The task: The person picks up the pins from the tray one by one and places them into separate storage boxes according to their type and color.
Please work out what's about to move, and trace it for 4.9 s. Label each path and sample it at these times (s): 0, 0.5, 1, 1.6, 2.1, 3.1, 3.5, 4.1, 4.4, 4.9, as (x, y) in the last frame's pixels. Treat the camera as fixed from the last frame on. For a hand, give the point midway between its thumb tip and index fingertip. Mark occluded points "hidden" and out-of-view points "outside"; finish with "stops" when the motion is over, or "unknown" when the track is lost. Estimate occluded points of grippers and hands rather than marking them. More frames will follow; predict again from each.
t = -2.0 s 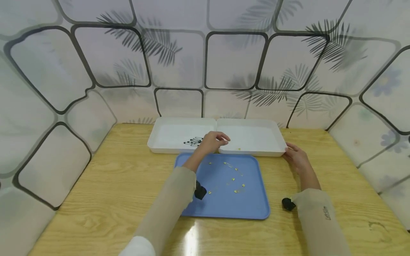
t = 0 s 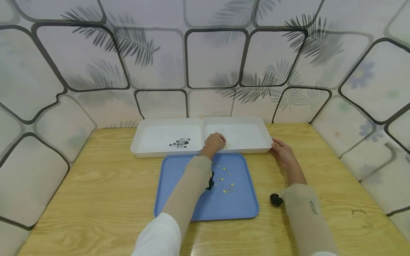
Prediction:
gold safety pin: (200, 194) (200, 194) (200, 194) (200, 194) (200, 194) (201, 190) (200, 191) (201, 189) (202, 184) (206, 170)
left hand: (224, 142) (225, 135) (223, 139) (212, 173) (204, 183) (199, 189) (200, 189) (200, 188) (201, 183) (205, 169)

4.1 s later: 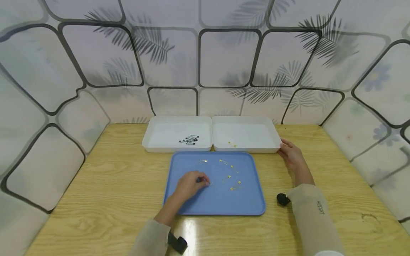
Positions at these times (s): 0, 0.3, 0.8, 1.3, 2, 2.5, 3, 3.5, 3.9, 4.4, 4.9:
gold safety pin: (209, 185) (211, 181) (215, 167) (223, 145) (231, 130) (233, 135) (234, 142) (232, 144) (232, 144) hidden hidden
left hand: (209, 184) (209, 179) (214, 166) (223, 145) (230, 128) (233, 133) (234, 140) (234, 138) (235, 136) (237, 149) (234, 174)

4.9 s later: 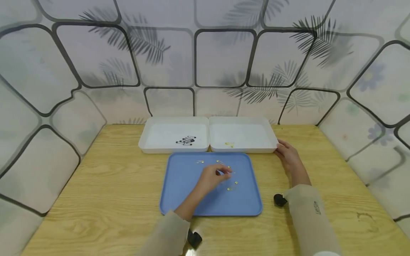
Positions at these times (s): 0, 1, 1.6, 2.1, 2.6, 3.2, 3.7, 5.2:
gold safety pin: (231, 189) (231, 189) (230, 189) (230, 187) (230, 184) (228, 158) (228, 136) (231, 141)
left hand: (231, 174) (230, 188) (229, 188) (229, 186) (229, 182) (228, 158) (229, 135) (231, 138)

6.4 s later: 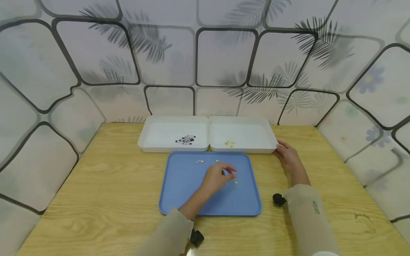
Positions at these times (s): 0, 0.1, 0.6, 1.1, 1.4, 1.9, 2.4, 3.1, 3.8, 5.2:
gold safety pin: (234, 183) (234, 183) (234, 183) (234, 184) (234, 185) (234, 187) (234, 187) (235, 186) (234, 176) (234, 136)
left hand: (236, 173) (234, 176) (233, 183) (231, 184) (230, 185) (231, 186) (231, 186) (231, 185) (232, 174) (233, 136)

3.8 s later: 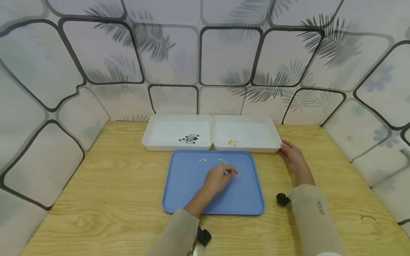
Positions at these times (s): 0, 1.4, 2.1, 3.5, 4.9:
gold safety pin: (238, 175) (238, 135) (235, 140) (234, 142) hidden
left hand: (235, 173) (236, 135) (233, 139) (237, 164) (225, 178)

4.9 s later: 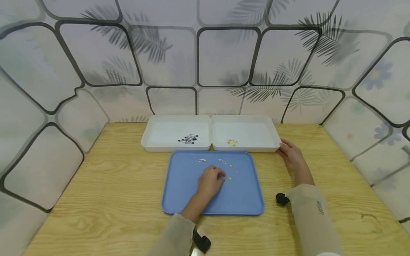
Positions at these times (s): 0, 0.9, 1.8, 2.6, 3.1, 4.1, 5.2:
gold safety pin: (227, 178) (227, 178) (229, 172) (235, 148) (236, 130) (235, 138) (235, 142)
left hand: (224, 178) (226, 178) (228, 171) (233, 148) (235, 130) (235, 138) (238, 134)

